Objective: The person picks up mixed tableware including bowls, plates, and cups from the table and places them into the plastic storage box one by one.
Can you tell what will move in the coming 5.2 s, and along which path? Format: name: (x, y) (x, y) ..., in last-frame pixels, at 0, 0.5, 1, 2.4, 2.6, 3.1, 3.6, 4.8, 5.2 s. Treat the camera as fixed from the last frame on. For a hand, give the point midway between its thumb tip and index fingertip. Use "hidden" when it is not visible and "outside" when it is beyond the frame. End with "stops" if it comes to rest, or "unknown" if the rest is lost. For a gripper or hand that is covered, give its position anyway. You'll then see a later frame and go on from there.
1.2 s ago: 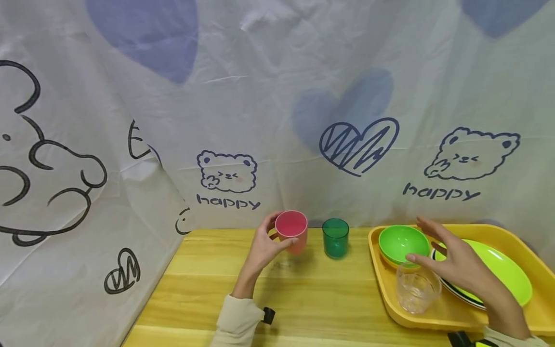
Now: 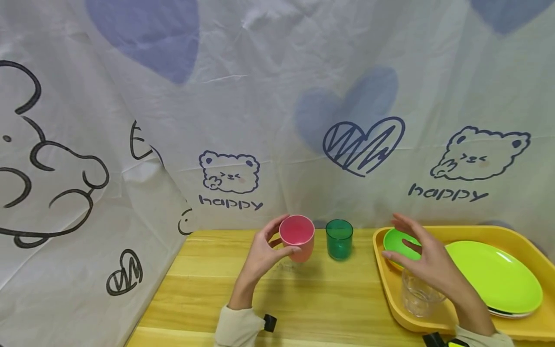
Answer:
pink plastic cup: (297, 238) (303, 240) (311, 245) (335, 260) (337, 261) (382, 244) (429, 251) (434, 269) (437, 270)
left hand: (291, 228) (296, 230) (304, 235) (327, 250) (328, 250) (318, 234) (328, 227) (333, 229) (324, 230)
right hand: (379, 229) (371, 232) (360, 236) (333, 253) (335, 253) (378, 234) (416, 239) (422, 256) (426, 256)

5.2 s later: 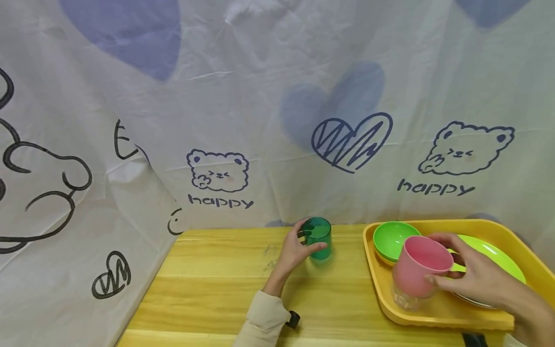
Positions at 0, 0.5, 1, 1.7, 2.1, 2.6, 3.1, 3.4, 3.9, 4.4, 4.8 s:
pink plastic cup: (423, 266) (424, 269) (416, 271) (417, 274) (413, 278) stops
translucent green cup: (318, 238) (309, 242) (300, 240) (288, 239) (283, 236) (278, 236) (285, 240) (289, 241) (304, 247) (318, 253) (330, 261)
left hand: (315, 227) (306, 231) (298, 230) (286, 228) (281, 225) (279, 224) (284, 228) (289, 230) (302, 236) (314, 241) (324, 247)
right hand: (414, 251) (415, 254) (409, 260) (406, 247) (402, 228) (379, 225) (367, 229) (363, 230) (354, 234) (343, 240) (338, 246)

